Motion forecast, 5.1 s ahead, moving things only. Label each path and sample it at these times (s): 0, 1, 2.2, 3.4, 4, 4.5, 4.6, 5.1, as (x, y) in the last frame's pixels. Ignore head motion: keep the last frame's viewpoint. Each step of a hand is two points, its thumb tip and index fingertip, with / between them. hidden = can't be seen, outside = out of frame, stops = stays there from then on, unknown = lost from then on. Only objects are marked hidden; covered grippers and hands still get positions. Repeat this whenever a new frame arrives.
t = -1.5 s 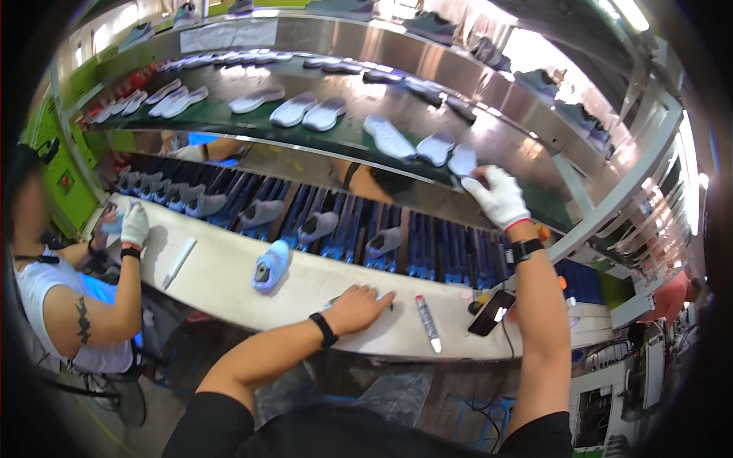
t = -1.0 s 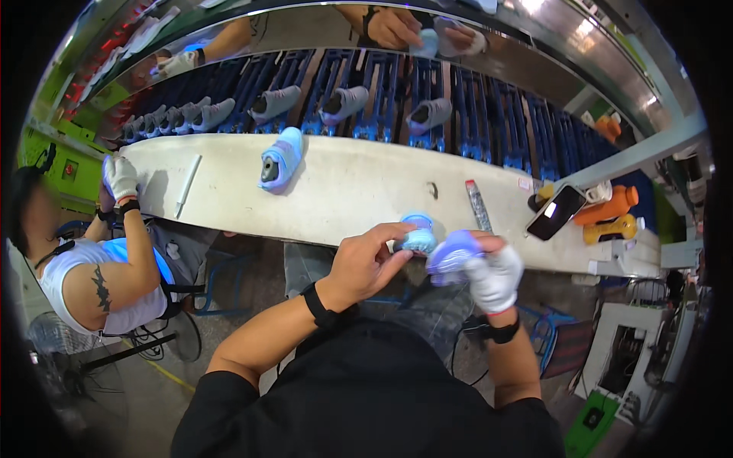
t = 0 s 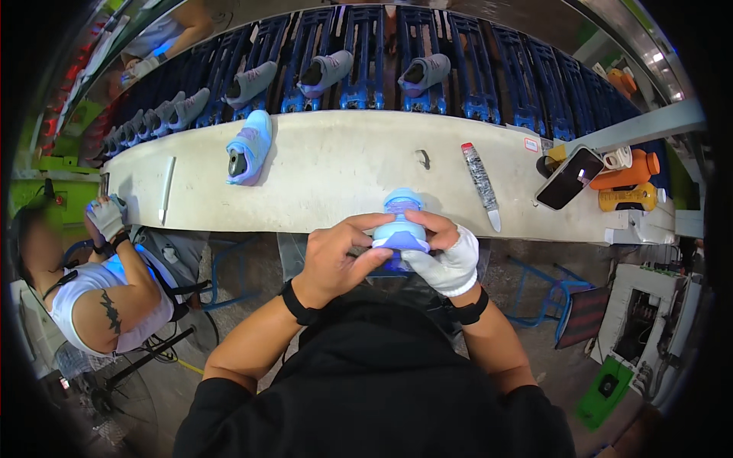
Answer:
light blue shoe upper: (402, 218) (398, 230) (433, 231) (393, 182) (440, 220) (370, 230) (368, 229) (358, 220)
white and purple sole: (401, 243) (396, 264) (438, 259) (416, 180) (393, 224) (375, 256) (373, 253) (360, 240)
left hand: (391, 252)/(375, 237) (391, 271)/(401, 227) (418, 258)/(414, 240) (394, 212)/(380, 164) (415, 225)/(434, 181) (375, 264)/(369, 225) (371, 261)/(365, 223) (358, 253)/(346, 206)
right hand: (400, 255)/(425, 248) (406, 255)/(429, 212) (415, 271)/(437, 244) (425, 153)/(411, 141) (454, 189)/(442, 151) (389, 258)/(405, 226) (387, 258)/(403, 227) (377, 250)/(394, 217)

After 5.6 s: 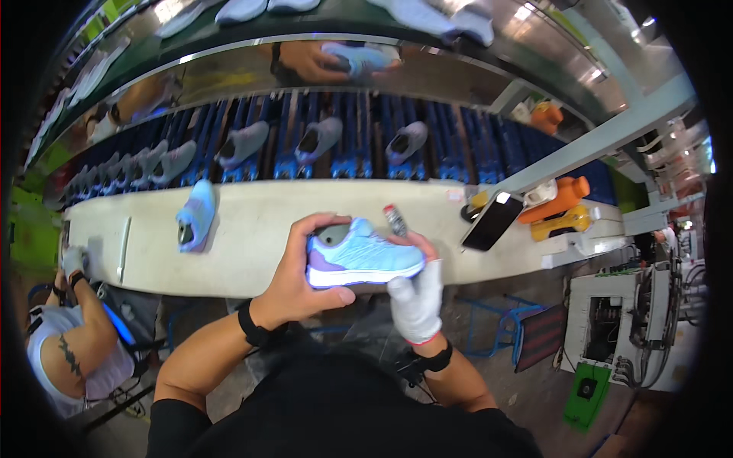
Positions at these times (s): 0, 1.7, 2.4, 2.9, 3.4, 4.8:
light blue shoe upper: (407, 142) (345, 282) (338, 287) (314, 290) (297, 295) (350, 307)
white and purple sole: (473, 23) (402, 276) (334, 317) (305, 313) (299, 313) (335, 341)
left hand: (354, 300)/(328, 212) (336, 312)/(343, 295) (332, 329)/(310, 321) (309, 328)/(297, 280) (298, 326)/(289, 275) (322, 338)/(318, 315)
right hand: (386, 281)/(410, 232) (419, 287)/(439, 264) (341, 328)/(361, 313) (303, 322)/(330, 312) (310, 321)/(327, 305) (332, 352)/(348, 332)

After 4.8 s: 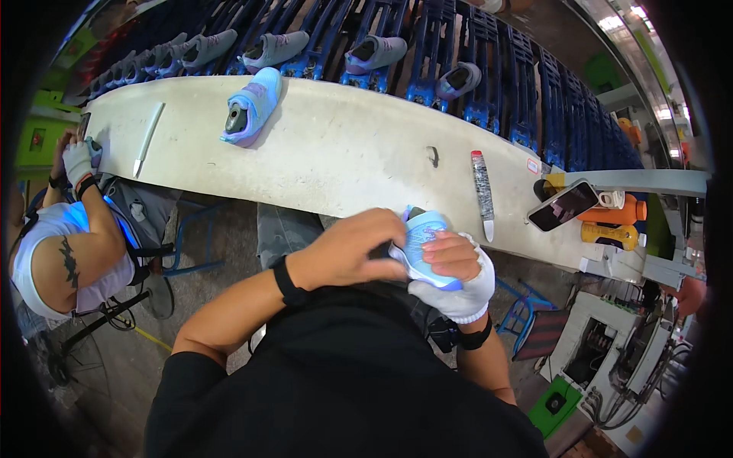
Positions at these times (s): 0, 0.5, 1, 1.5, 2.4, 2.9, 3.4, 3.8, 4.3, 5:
light blue shoe upper: (427, 243) (420, 189) (407, 174) (445, 215) (363, 217) hidden hidden hidden hidden hidden
white and purple sole: (426, 276) (449, 195) (426, 175) (456, 221) (360, 245) hidden hidden hidden hidden hidden
light blue shoe upper: (459, 80) (459, 80) (459, 80) (459, 80) (459, 80) (474, 79) (473, 92) (349, 153) (388, 215) (394, 215)
white and purple sole: hidden hidden hidden hidden hidden hidden hidden hidden (517, 249) (388, 249)
left hand: (394, 270)/(400, 243) (404, 226)/(412, 172) (399, 202)/(393, 148) (426, 232)/(453, 182) (350, 274)/(344, 204) (469, 108)/(465, 63) (461, 104)/(461, 72) (333, 149)/(349, 119) (380, 235)/(402, 219) (379, 256)/(357, 240)
right hand: (410, 287)/(439, 269) (409, 212)/(430, 152) (442, 154)/(431, 139) (467, 190)/(458, 145) (390, 255)/(411, 196) unknown

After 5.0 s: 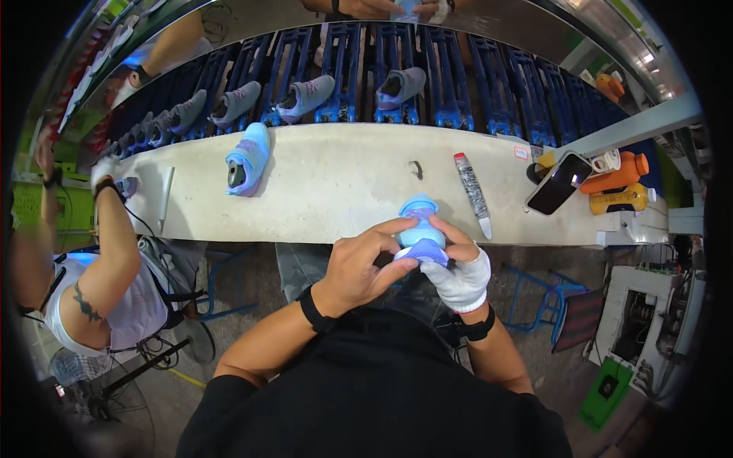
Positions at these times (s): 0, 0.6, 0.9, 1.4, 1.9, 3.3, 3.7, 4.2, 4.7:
light blue shoe upper: (420, 223) (399, 224) (385, 227) (402, 234) (446, 250) (390, 190) (424, 222) (344, 239) hidden
white and purple sole: (421, 253) (398, 249) (383, 251) (394, 265) (451, 278) (381, 195) (361, 231) (344, 264) hidden
light blue shoe upper: (401, 87) (401, 87) (401, 87) (401, 87) (401, 87) (401, 87) (401, 87) (401, 87) (430, 84)
left hand: (415, 262)/(393, 251) (381, 262)/(390, 217) (386, 270)/(382, 204) (389, 270)/(403, 221) (430, 285)/(425, 268) (390, 220)/(375, 173) (413, 242)/(420, 188) (351, 274)/(333, 234) (421, 106)/(398, 67)
right hand: (418, 265)/(439, 254) (385, 256)/(414, 249) (390, 262)/(407, 247) (405, 260)/(428, 230) (426, 288)/(450, 254) (419, 165)/(403, 155) (432, 193)/(419, 159) (367, 263)/(379, 230) unknown

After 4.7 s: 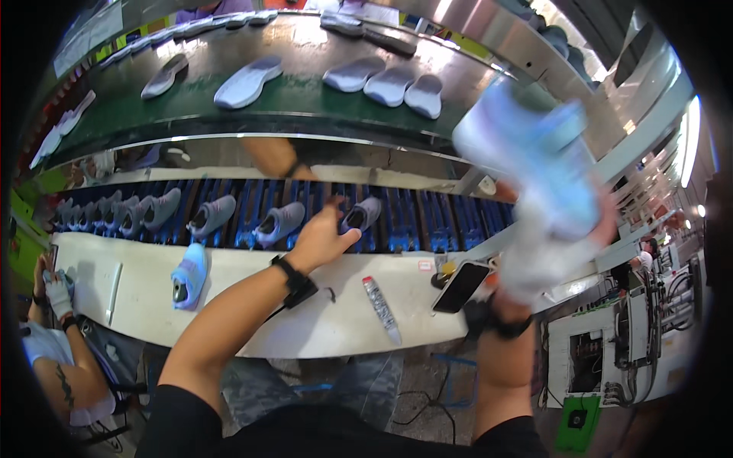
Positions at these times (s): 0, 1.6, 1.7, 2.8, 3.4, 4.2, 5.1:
light blue shoe upper: (360, 218) (309, 343) (309, 343) (284, 346) (312, 357) (320, 364) (276, 330)
white and purple sole: (424, 95) (307, 383) (307, 381) (283, 370) (301, 384) (296, 399) (263, 348)
left hand: (353, 236)/(333, 200) (306, 375)/(297, 363) (306, 378)/(296, 369) (284, 383)/(274, 331) (310, 387)/(306, 356) (312, 395)/(303, 387) (280, 357)/(273, 315)
right hand: (508, 187)/(586, 172) (328, 377)/(333, 364) (325, 378)/(331, 366) (291, 378)/(303, 363) (314, 380)/(319, 344) (304, 403)/(316, 379) (263, 352)/(271, 295)

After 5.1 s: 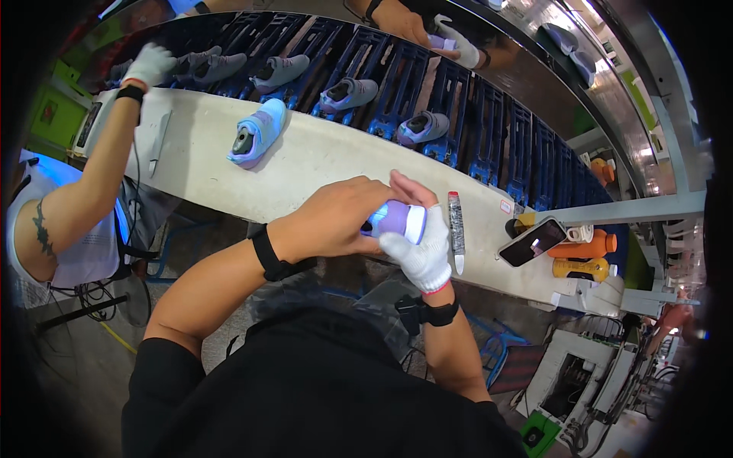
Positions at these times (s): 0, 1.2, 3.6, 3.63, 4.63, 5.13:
light blue shoe upper: (389, 219) (362, 244) hidden hidden hidden hidden
white and purple sole: (415, 224) (367, 270) hidden hidden hidden hidden
light blue shoe upper: (423, 128) (423, 128) (368, 181) (348, 189) (346, 227) (343, 224)
white and purple sole: hidden hidden outside outside (351, 271) (350, 259)
left hand: (384, 249)/(400, 201) (356, 299)/(372, 226) (366, 197)/(374, 170) (353, 199)/(361, 171) (335, 261)/(328, 248) (339, 266)/(320, 251)
right hand: (378, 236)/(403, 180) (366, 272)/(384, 236) (494, 18)/(482, 10) (479, 8)/(468, 2) (358, 286)/(369, 270) (346, 274)/(369, 262)

